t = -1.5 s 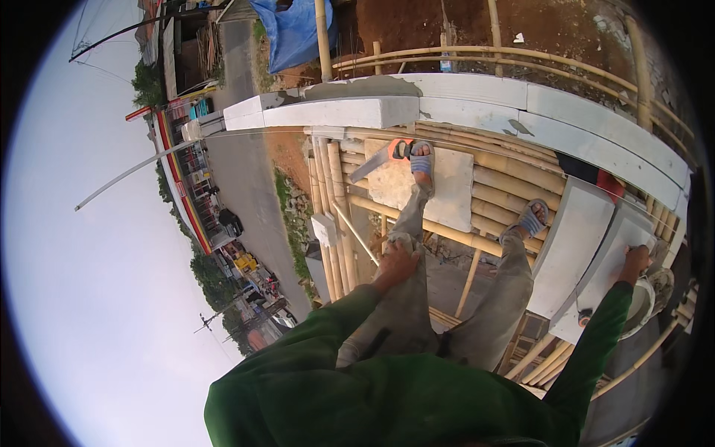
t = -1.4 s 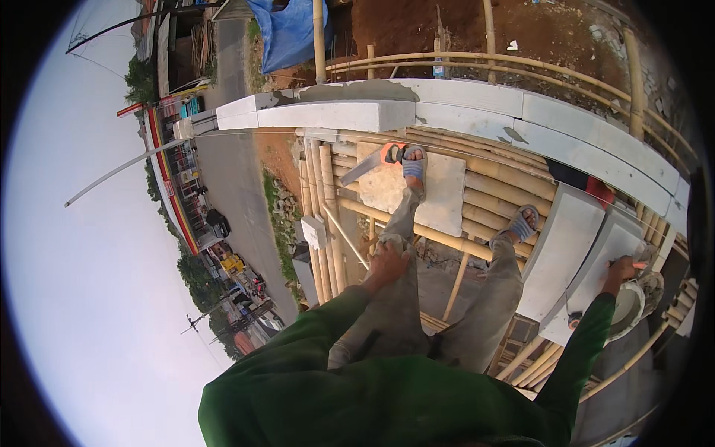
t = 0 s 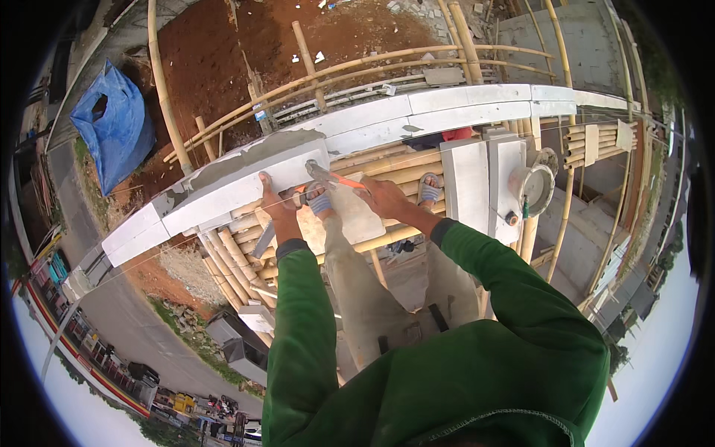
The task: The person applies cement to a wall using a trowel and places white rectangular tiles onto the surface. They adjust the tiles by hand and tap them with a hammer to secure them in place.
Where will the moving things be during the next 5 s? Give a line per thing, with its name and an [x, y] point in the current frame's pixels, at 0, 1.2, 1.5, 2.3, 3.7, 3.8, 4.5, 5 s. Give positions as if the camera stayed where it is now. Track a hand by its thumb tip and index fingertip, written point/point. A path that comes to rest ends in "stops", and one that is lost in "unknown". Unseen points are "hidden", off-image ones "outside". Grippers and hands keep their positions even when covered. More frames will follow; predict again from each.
claw hammer with orange handle: [341, 180] [511, 236] stops
trowel with green handle: hidden [490, 202] [490, 202] [490, 202] [550, 187] [547, 159] [211, 153] [175, 190]
white rectangular block: [466, 186] [465, 199] [448, 199] [455, 202] [465, 196] stops
left hand: [261, 175]/[271, 169] [445, 152]/[434, 140] [454, 148]/[432, 131] [465, 151]/[451, 139] [364, 261]/[341, 265] [361, 255]/[341, 262] [342, 248]/[334, 260] [347, 247]/[339, 259]
right hand: [357, 192]/[365, 186] [487, 250]/[492, 256] [462, 252]/[453, 250] [461, 259]/[458, 270] [544, 209]/[544, 218] [544, 190]/[545, 197] [197, 151]/[194, 145] [143, 206]/[150, 201]

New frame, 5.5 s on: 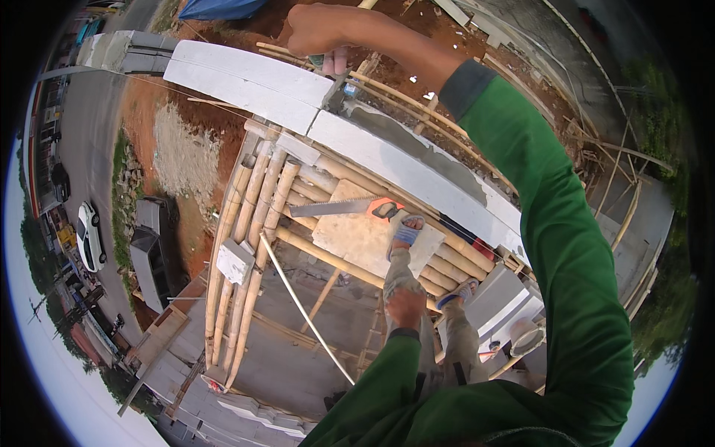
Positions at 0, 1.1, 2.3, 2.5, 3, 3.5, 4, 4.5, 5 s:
trowel with green handle: [318, 60] [358, 111] [473, 167] [521, 215] [524, 354] [515, 348] stops
white rectangular block: [494, 302] [494, 302] [494, 302] [494, 302] [494, 302] [494, 302] [491, 316] [526, 347] [559, 194]
left hand: [420, 292]/[396, 292] [416, 295]/[397, 295] [410, 302]/[394, 304] [406, 302]/[389, 303] [410, 290]/[393, 286] [481, 312]/[480, 301] [433, 308]/[429, 297] [372, 217]/[363, 212] [377, 146]/[361, 148]
right hand: [314, 51]/[326, 47] [395, 135]/[390, 128] [505, 201]/[501, 189] [549, 261]/[542, 258] [515, 364]/[508, 363] [474, 324]/[490, 330] [473, 331]/[486, 329] [529, 397]/[552, 369] [589, 283]/[616, 232]

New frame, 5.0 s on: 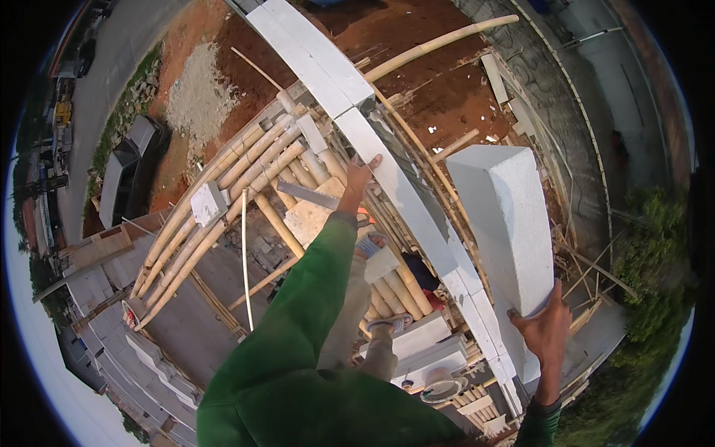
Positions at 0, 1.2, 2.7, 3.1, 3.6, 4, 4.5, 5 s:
white rectangular block: [508, 240] [396, 143] [419, 199] [418, 189] [419, 214] [414, 175] stops
left hand: [380, 156]/[366, 153] [380, 167]/[370, 160] [427, 179]/[423, 156] [431, 177]/[426, 154] [429, 181]/[426, 160] [426, 182]/[425, 162] [426, 171]/[418, 146] [422, 153]/[415, 130]
right hand: [515, 315]/[550, 281] [419, 194]/[436, 169] [438, 281]/[441, 278] [474, 223]/[467, 213] [471, 234]/[463, 227] [454, 283]/[454, 279] [368, 360]/[361, 365] [366, 378]/[363, 382]

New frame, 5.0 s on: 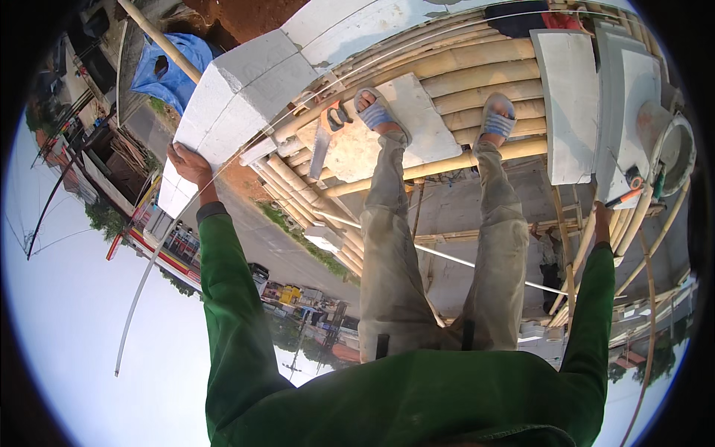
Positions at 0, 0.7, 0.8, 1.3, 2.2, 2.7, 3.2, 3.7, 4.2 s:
claw hammer with orange handle: [628, 194] [635, 209] [639, 220] [500, 248] [194, 161] [197, 170] [119, 304] [143, 139] [153, 156]
left hand: [175, 144]/[170, 144] [175, 144]/[171, 142] [178, 142]/[172, 141] [194, 131]/[185, 130] [194, 128]/[186, 129] [197, 126]/[187, 127] [202, 127]/[193, 127] [209, 125]/[199, 123] [208, 125]/[198, 123]
right hand: [594, 201]/[599, 208] [616, 214]/[615, 220] [622, 224]/[619, 231] [568, 225]/[560, 237] [346, 118]/[363, 131] [374, 142]/[384, 154] [292, 316]/[310, 321] [176, 118]/[188, 114] [184, 129]/[191, 125]

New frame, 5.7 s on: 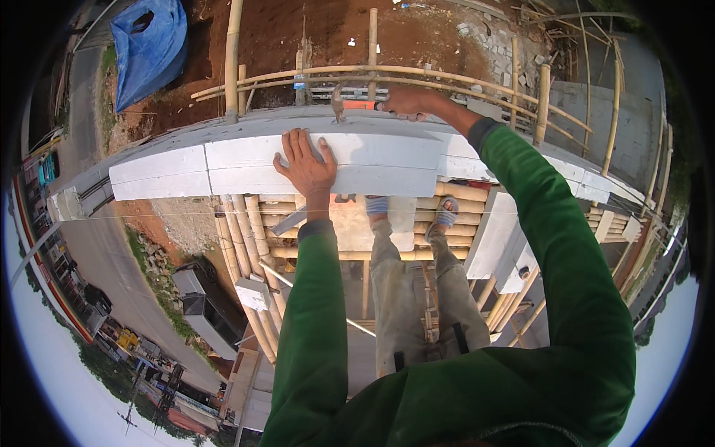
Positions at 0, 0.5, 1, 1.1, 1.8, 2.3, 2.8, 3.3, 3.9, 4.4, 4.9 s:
claw hammer with orange handle: [359, 105] [466, 123] [459, 252] [475, 219] [452, 178] [484, 234] hidden hidden [502, 296] [512, 286] [512, 286]
left hand: [322, 142]/[303, 131] [311, 140]/[291, 130] [308, 142]/[288, 132] [307, 143]/[288, 132] [314, 143]/[296, 132] [322, 140]/[305, 126] [374, 267]/[374, 264] [307, 227]/[304, 224] [465, 287]/[463, 268] [478, 304]/[474, 282] [480, 302]/[478, 284]
right hand: [382, 111]/[401, 114] [475, 155]/[478, 168] [461, 281]/[462, 285] [464, 249]/[466, 258] [425, 215]/[432, 223] [477, 256]/[484, 261] [503, 322]/[503, 329] [442, 324]/[438, 328] [491, 292]/[484, 293] [508, 286]/[501, 288] [540, 258]/[534, 261]

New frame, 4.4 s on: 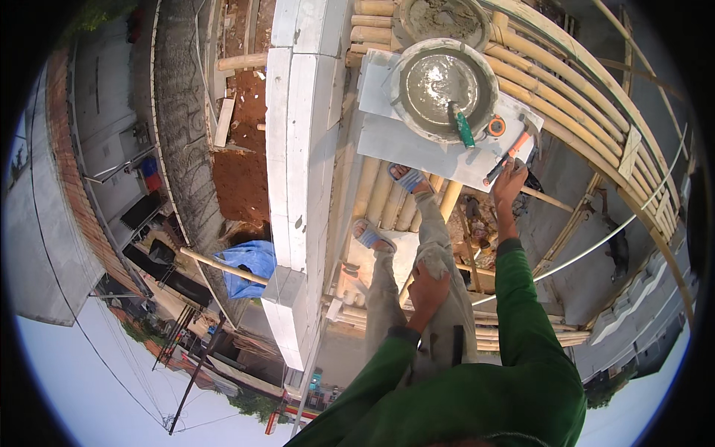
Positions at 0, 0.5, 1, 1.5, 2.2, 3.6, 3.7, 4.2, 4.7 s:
trowel with green handle: [460, 123] [442, 109] [475, 102] [348, 202] [295, 260] [304, 180] [301, 173] [300, 192] [421, 202]
left hand: [445, 273]/[419, 261] [451, 265]/[425, 256] [462, 257]/[435, 252] [414, 292]/[397, 293] [396, 300]/[392, 301] [404, 301]/[399, 301] [402, 299]/[397, 299] [402, 294]/[391, 296] [403, 292]/[397, 299]
right hand: [506, 158]/[510, 164] [448, 112]/[456, 122] [486, 130]/[492, 140] [387, 215]/[397, 209] [321, 247]/[318, 237] [330, 165]/[321, 158] [327, 156]/[319, 149] [337, 206]/[343, 197] [444, 234]/[453, 226]

